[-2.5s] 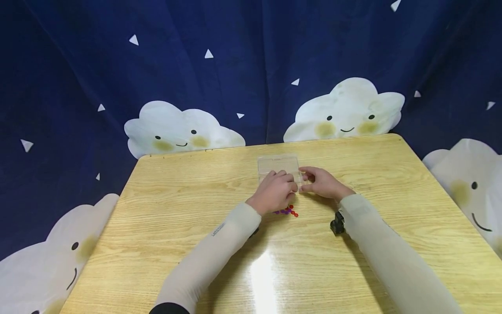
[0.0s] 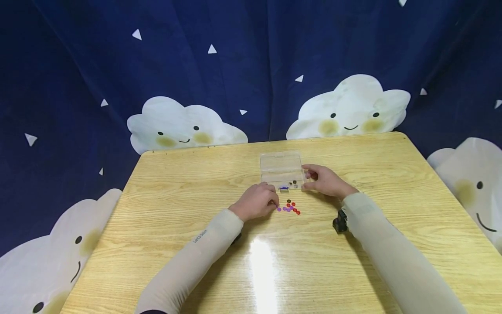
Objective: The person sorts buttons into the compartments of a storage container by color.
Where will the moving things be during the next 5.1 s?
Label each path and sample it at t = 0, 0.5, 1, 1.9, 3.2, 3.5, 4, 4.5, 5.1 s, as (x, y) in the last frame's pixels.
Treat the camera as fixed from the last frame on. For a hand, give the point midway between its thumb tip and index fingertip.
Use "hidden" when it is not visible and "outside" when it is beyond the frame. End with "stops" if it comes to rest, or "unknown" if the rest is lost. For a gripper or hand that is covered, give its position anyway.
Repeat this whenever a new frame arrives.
left hand: (279, 206) (279, 206) (278, 201) (267, 188) (276, 170) (278, 169) (283, 170) stops

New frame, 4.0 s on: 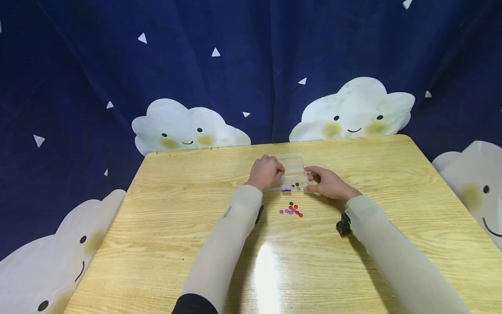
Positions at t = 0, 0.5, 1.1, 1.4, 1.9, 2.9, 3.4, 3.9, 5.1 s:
left hand: (285, 172) (284, 173) (285, 173) (284, 173) (284, 173) (286, 193) (295, 204) (304, 211) (304, 215)

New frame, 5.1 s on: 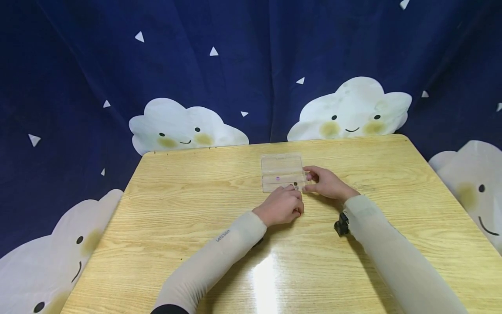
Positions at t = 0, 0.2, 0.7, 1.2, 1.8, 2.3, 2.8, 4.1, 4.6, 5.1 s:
left hand: (302, 215) (302, 215) (301, 214) (301, 212) (296, 204) (290, 196) (286, 189) (273, 180) stops

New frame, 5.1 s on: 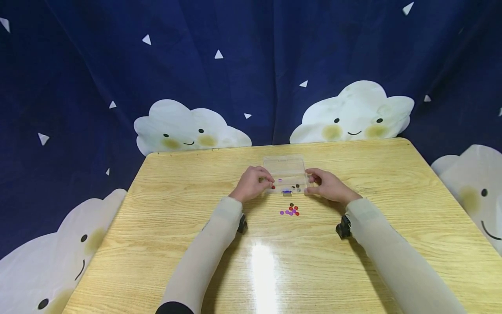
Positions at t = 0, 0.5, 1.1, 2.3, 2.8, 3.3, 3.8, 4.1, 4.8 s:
purple button: (282, 213) (282, 213) (282, 213) (283, 213) (284, 212) (282, 212) (282, 211) (283, 207) (275, 188)
left hand: (275, 183) (276, 186) (281, 203) (286, 212) (285, 213) (284, 213) (285, 211) (285, 206) (279, 188)

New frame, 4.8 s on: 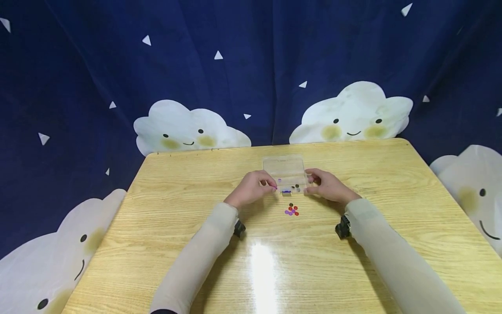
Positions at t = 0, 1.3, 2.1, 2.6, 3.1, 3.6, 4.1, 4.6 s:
purple button: (275, 188) (279, 172) (285, 172) (284, 177) stops
left hand: (278, 188) (281, 173) (288, 174) (287, 174) (285, 176) (284, 179) (293, 189) (299, 205)

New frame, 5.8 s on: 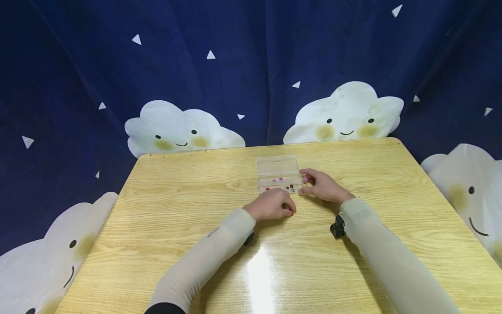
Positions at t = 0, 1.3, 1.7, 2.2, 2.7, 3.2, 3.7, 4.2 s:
red button: (292, 214) (291, 214) (293, 213) (295, 211) (292, 207) (284, 196) (275, 190) (268, 183)
left hand: (295, 214) (293, 215) (293, 216) (296, 212) (293, 207) (285, 198) (277, 190) (270, 183)

